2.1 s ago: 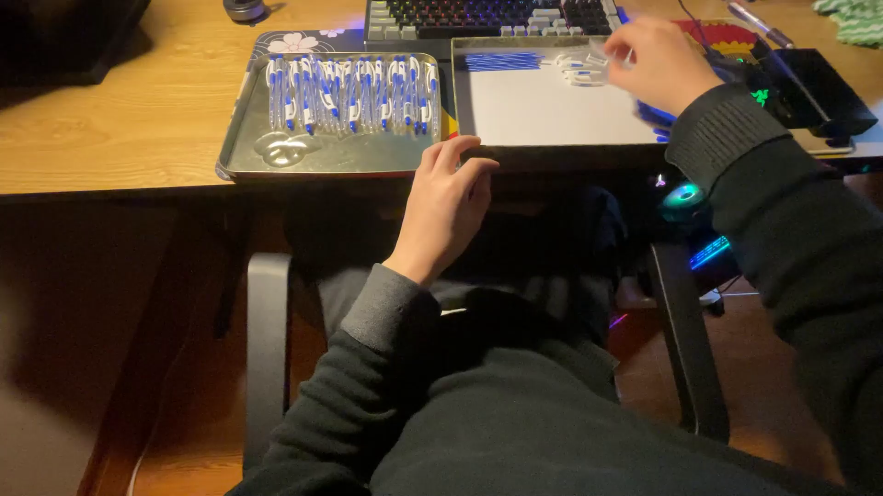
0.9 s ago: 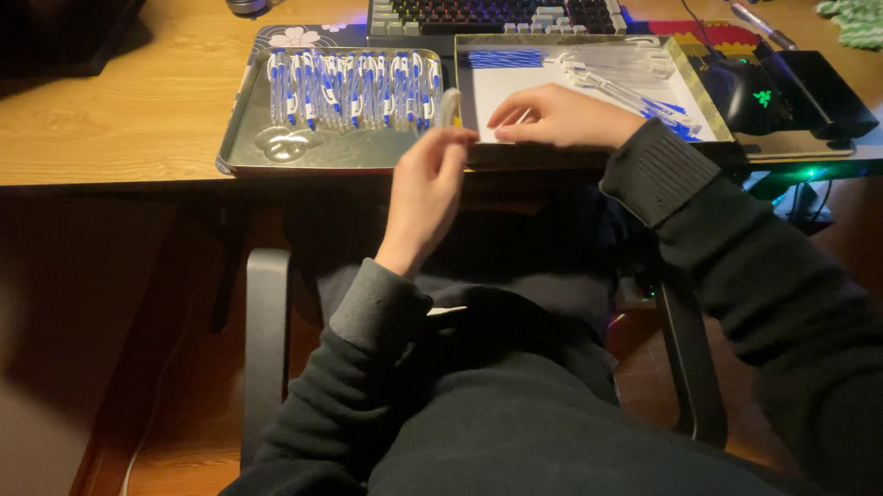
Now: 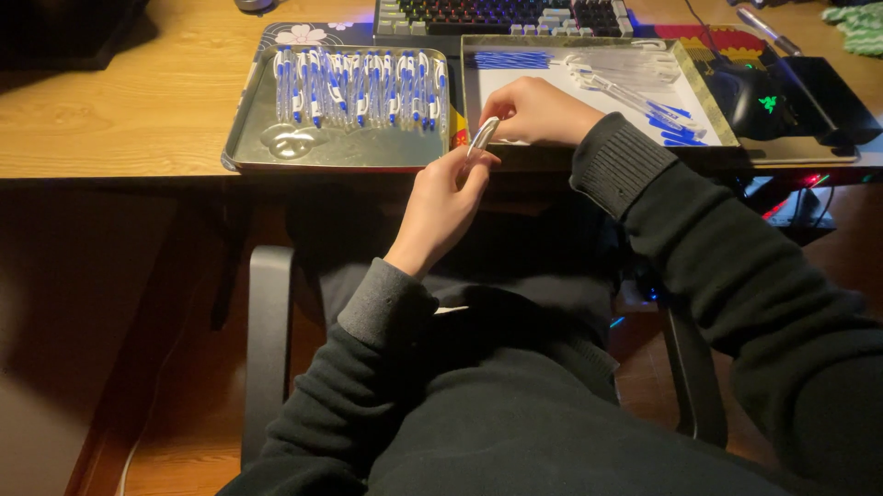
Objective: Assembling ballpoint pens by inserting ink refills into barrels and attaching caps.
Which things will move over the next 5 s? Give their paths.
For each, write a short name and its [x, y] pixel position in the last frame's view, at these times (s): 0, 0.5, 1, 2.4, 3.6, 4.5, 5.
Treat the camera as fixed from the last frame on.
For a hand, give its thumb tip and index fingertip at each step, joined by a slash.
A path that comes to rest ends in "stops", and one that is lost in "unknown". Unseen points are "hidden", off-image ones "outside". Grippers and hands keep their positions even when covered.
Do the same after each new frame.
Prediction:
clear pen barrel with white clip: [479, 142] [483, 146] [483, 147] [500, 172] [502, 170] [509, 179] [503, 179]
left hand: [482, 164]/[499, 170] [488, 166]/[501, 175] [487, 167]/[500, 174] [513, 177]/[523, 161] [513, 174]/[512, 178] [522, 183]/[518, 186] [518, 181]/[513, 182]
right hand: [486, 136]/[483, 136] [484, 140]/[485, 138] [491, 140]/[494, 135] [529, 151]/[528, 146] [637, 139]/[632, 131] [618, 105]/[618, 107] [534, 111]/[528, 72]

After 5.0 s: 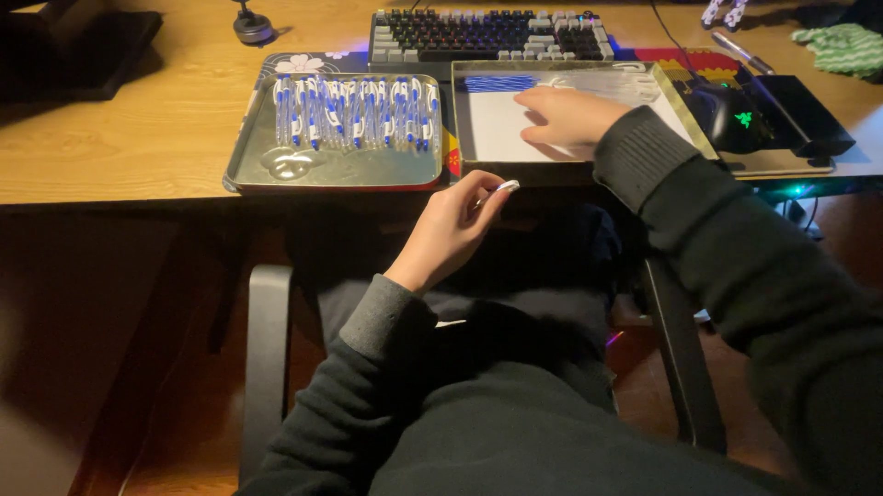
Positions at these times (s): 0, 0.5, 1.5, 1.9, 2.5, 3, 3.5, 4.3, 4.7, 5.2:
clear pen barrel with white clip: [494, 194] [489, 196] [483, 190] [454, 177] [441, 177] [454, 187] [457, 185] [458, 190] stops
blue ink refill: hidden hidden hidden [535, 81] [538, 117] [544, 132] [534, 142] hidden hidden hidden
left hand: [508, 196]/[504, 197] [506, 197]/[500, 198] [496, 192]/[492, 196] [467, 178]/[480, 155] [464, 164]/[471, 163] [484, 176]/[480, 183] [487, 178]/[483, 185] [494, 188]/[491, 183] [495, 189]/[493, 192] [496, 191]/[494, 194]
right hand: [523, 131]/[517, 94] [500, 114]/[502, 115] [532, 101]/[528, 96] [540, 109]/[520, 76] [565, 124]/[508, 120] [615, 84]/[532, 135] [601, 97]/[530, 145] [558, 128]/[548, 137] [650, 140]/[634, 119] [651, 137]/[651, 139]

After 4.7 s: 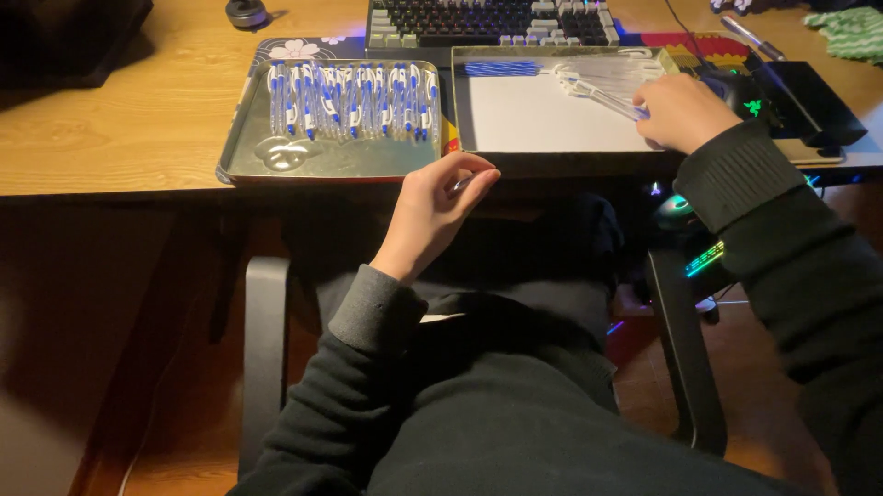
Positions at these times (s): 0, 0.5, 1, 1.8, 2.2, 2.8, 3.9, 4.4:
clear pen barrel with white clip: [459, 183] [460, 186] [462, 187] [475, 191] [472, 192] [469, 184] [473, 193] [477, 197]
left hand: [495, 179]/[493, 182] [496, 181]/[494, 184] [498, 183]/[494, 187] [511, 183]/[515, 171] [507, 179]/[513, 170] [503, 176]/[503, 166] [508, 188]/[506, 179] [515, 191]/[512, 175]
right hand: [655, 127]/[639, 105] [657, 125]/[657, 126] [659, 133]/[670, 139] [532, 157]/[532, 144] [533, 147]/[539, 137] [530, 152]/[529, 141] [518, 176]/[521, 162] [507, 194]/[506, 182]

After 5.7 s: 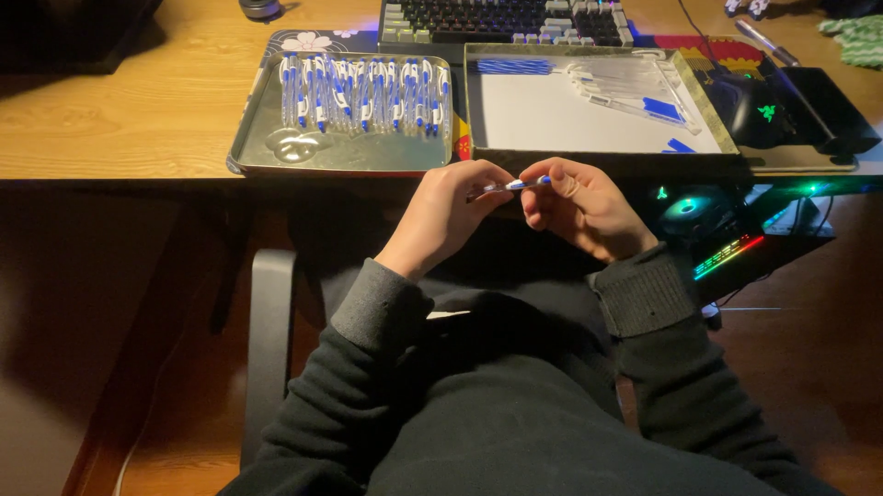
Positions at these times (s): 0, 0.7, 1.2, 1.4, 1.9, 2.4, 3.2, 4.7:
clear pen barrel with white clip: [502, 189] [501, 190] [502, 190] [502, 190] [515, 181] [518, 180] [513, 186] [505, 161]
blue pen cap: [542, 180] [537, 187] [538, 187] [537, 187] [548, 173] [553, 169] [549, 180] [533, 152]
left hand: [505, 199]/[514, 184] [504, 201]/[514, 187] [504, 201]/[514, 187] [505, 201]/[515, 187] [512, 197]/[521, 181] [509, 193]/[524, 182] [509, 197]/[520, 184] [493, 177]/[500, 167]
right hand: [552, 167]/[523, 175] [545, 175]/[524, 180] [547, 174]/[524, 181] [546, 175]/[523, 180] [558, 155]/[521, 165] [567, 152]/[521, 164] [557, 158]/[519, 175] [566, 148]/[528, 158]

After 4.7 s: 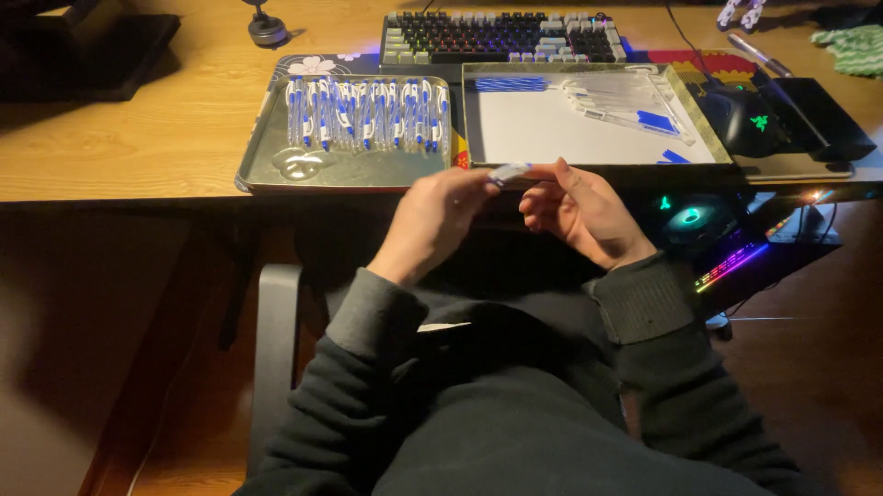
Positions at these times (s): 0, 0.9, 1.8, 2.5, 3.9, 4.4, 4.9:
clear pen barrel with white clip: [499, 176] hidden hidden hidden [285, 136] stops
blue pen cap: [526, 167] hidden hidden hidden [282, 107] stops
clear pen barrel with white clip: hidden [608, 121] [608, 121] [608, 121] [621, 111] [482, 154] [475, 162]
left hand: [490, 191]/[497, 182] [274, 141]/[282, 135] [293, 124]/[291, 137] [316, 123]/[300, 139] [471, 188]/[483, 166] [493, 154]/[500, 156] [493, 172]/[502, 181]
right hand: [560, 162]/[524, 173] [555, 167]/[529, 177] [626, 127]/[600, 132] [646, 143]/[646, 128] [631, 121]/[635, 116] [522, 178]/[511, 170] [514, 162]/[515, 164]

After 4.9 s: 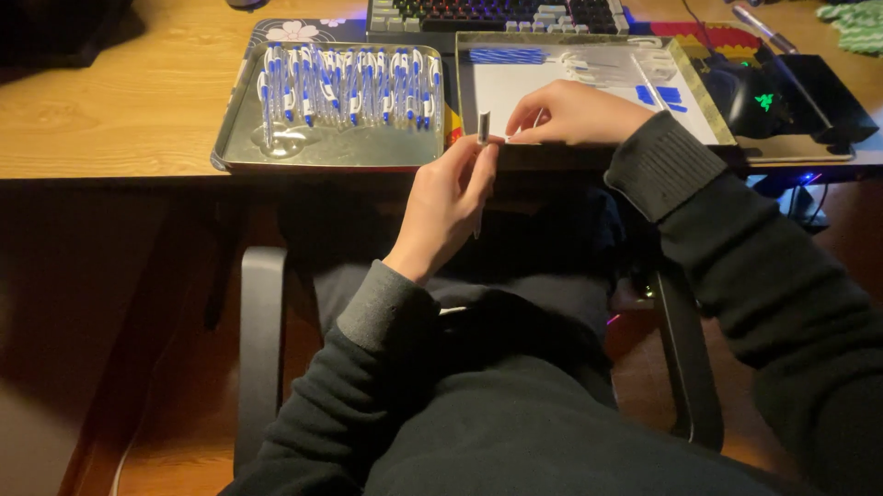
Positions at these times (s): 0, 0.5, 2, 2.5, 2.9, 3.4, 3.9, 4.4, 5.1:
clear pen barrel with white clip: [483, 145] [485, 149] [509, 186] [495, 187] [499, 187] [502, 170] [483, 167] [483, 174] [479, 177]
left hand: [492, 152]/[500, 162] [497, 159]/[497, 173] [512, 192]/[512, 174] [505, 189]/[501, 175] [508, 191]/[504, 175] [507, 178]/[499, 173] [496, 177]/[488, 174] [499, 183]/[491, 176] [500, 186]/[490, 178]
right hand: [512, 140]/[512, 142] [508, 141]/[515, 146] [537, 171]/[534, 158] [528, 166]/[527, 159] [526, 166]/[522, 158] [557, 83]/[534, 87] [497, 104]/[520, 119] [496, 92]/[514, 109] [497, 87]/[504, 96]

